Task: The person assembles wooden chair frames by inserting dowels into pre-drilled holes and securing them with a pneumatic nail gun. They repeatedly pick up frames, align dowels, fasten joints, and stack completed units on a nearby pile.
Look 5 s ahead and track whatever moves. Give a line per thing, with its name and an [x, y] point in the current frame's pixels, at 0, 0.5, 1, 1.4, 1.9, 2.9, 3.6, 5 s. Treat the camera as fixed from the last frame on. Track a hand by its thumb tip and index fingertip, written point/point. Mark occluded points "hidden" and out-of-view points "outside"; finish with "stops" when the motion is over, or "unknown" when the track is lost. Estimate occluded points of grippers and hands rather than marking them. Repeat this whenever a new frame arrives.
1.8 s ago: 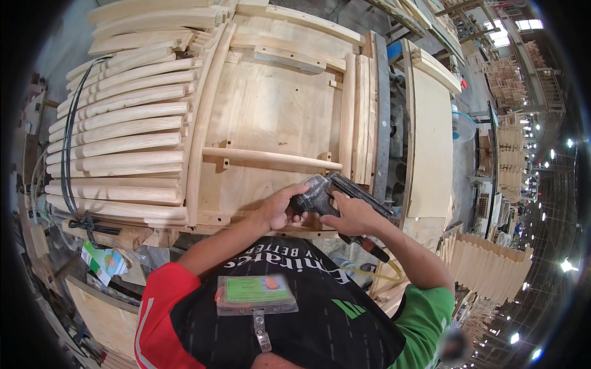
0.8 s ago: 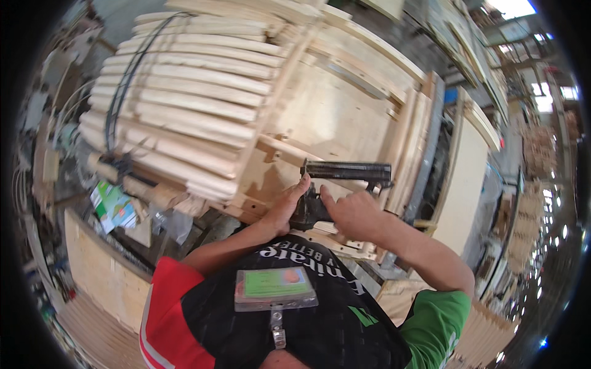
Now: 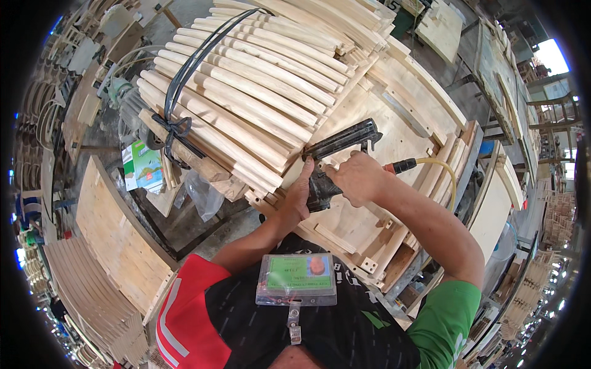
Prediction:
black pneumatic nail gun: [336, 166] [384, 209] [475, 263] [471, 302] [462, 284] [456, 294] stops
wooden chair frame with crossbar: [340, 175] [340, 175] [340, 175] [340, 175] [340, 175] [385, 182] [408, 177] [125, 235]
left hand: [308, 156]/[324, 166] [323, 186]/[319, 178] [310, 184]/[311, 169] [300, 184]/[305, 169] [301, 185]/[306, 169] [309, 181]/[324, 147] [245, 298]/[250, 274] [108, 291]/[101, 288]
right hand: [357, 194]/[336, 170] [384, 242]/[389, 204] [463, 273]/[475, 271] [470, 302]/[472, 303] [450, 286]/[462, 288] [419, 268]/[424, 264] [471, 293]/[482, 281] [106, 310]/[97, 292]

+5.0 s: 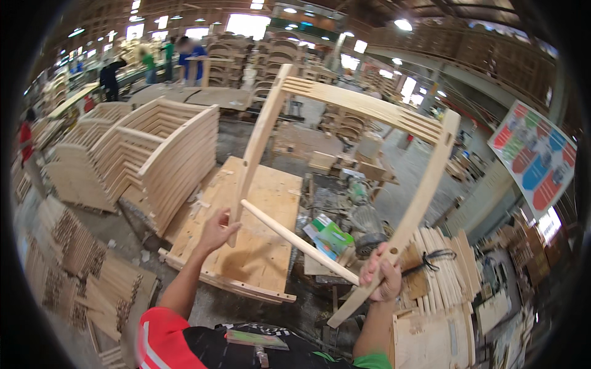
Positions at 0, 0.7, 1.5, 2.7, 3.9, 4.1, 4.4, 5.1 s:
wooden chair frame with crossbar: [300, 244] [299, 240] [148, 140] [150, 132] hidden hidden hidden hidden
left hand: [239, 223]/[229, 208] [230, 223]/[219, 218] [108, 142]/[107, 141] [115, 133]/[113, 134] [184, 266]/[197, 268] [211, 331]/[225, 335] [226, 368]/outside [311, 364]/[320, 360]
right hand: [385, 261]/[381, 249] [403, 238]/[390, 228] [196, 140]/[201, 138] [186, 134]/[191, 128] [221, 318]/[224, 315] outside unknown

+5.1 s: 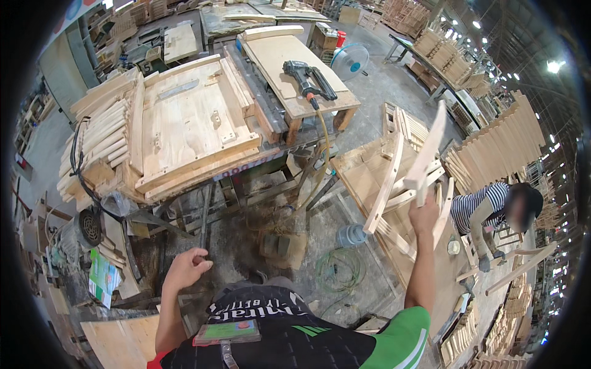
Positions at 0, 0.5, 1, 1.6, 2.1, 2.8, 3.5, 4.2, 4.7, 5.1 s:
U-shaped wooden chair frame: [425, 171] [495, 131] [408, 27] outside outside [188, 37] [173, 76] stops
round wooden dowel: hidden hidden hidden hidden hidden hidden hidden hidden [107, 142] [138, 125]
left hand: [209, 266]/[203, 256] [225, 192]/[223, 173] [145, 32]/[125, 14] [148, 14]/[134, 3] [153, 41]/[147, 48] [161, 136]/[154, 150] [156, 166]/[149, 164] [165, 169]/[160, 173] [167, 161]/[164, 166] [156, 140]/[158, 141]
right hand: [416, 199]/[423, 193] [544, 51]/[543, 54] outside outside outside [257, 97]/[260, 96] [241, 119]/[243, 119] [221, 120]/[224, 114] [126, 132]/[123, 127] [165, 103]/[164, 109]

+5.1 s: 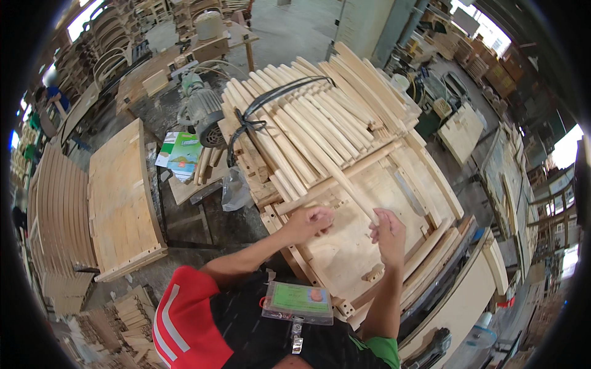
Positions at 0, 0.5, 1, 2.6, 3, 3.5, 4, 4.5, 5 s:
round wooden dowel: [344, 181] [368, 241] [353, 232] [354, 241] stops
left hand: [330, 220]/[332, 216] [371, 234]/[371, 238] [355, 224]/[355, 233] [367, 271]/[366, 261] [367, 271]/[366, 260] [367, 263]/[361, 253] stops
right hand: [380, 215]/[373, 212] [397, 291]/[401, 286] [379, 276]/[385, 268] [360, 307]/[368, 309] [361, 306]/[368, 310] [325, 281]/[329, 279] stops

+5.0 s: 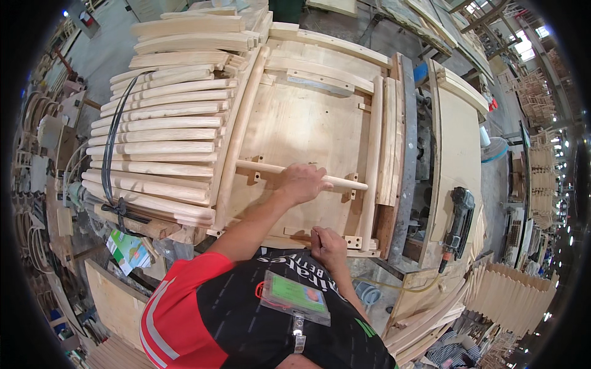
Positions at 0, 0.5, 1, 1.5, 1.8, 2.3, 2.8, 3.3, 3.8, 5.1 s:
black pneumatic nail gun: [459, 221] [459, 221] [459, 221] [459, 221] [459, 221] [461, 207] [446, 214] [365, 224] [364, 217] [265, 163]
round wooden dowel: [302, 174] [298, 176] [295, 177] [318, 178] [316, 178] [311, 178] [298, 172] stops
left hand: [332, 186]/[319, 178] [333, 185]/[320, 178] [333, 185]/[322, 177] [329, 184]/[320, 176] [327, 184]/[316, 177] [328, 185]/[317, 178] [350, 201]/[343, 190] [341, 208]/[348, 214] [337, 205]/[345, 211] [245, 179]/[264, 169]
right hand: [314, 233]/[316, 231] [311, 233]/[312, 230] [313, 232]/[315, 229] [312, 235]/[312, 231] [417, 225]/[421, 217] [458, 211]/[473, 206] [441, 222]/[454, 210] [357, 246]/[368, 225] [353, 240]/[366, 222] [294, 173]/[282, 170]

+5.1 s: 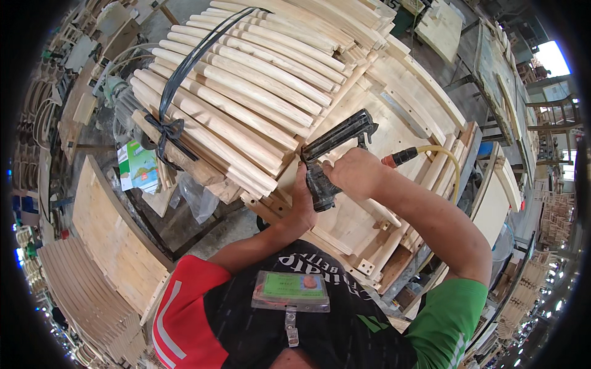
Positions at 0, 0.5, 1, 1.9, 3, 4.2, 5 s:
black pneumatic nail gun: [332, 161] [329, 161] [348, 179] [468, 266] [468, 280] hidden hidden
U-shaped wooden chair frame: [411, 94] [411, 94] [411, 94] [411, 94] [426, 102] hidden hidden
round wooden dowel: [379, 208] [379, 208] [379, 208] [379, 208] [397, 219] hidden [58, 275]
left hand: [301, 163]/[323, 163] [300, 165]/[324, 166] [312, 171]/[333, 182] [317, 203]/[313, 194] [290, 179]/[309, 150] [165, 349]/[161, 330] [97, 306]/[81, 302]
right hand: [352, 183]/[343, 174] [346, 184]/[340, 177] [360, 206]/[346, 185] [458, 272]/[473, 268] [406, 260]/[410, 254] outside unknown

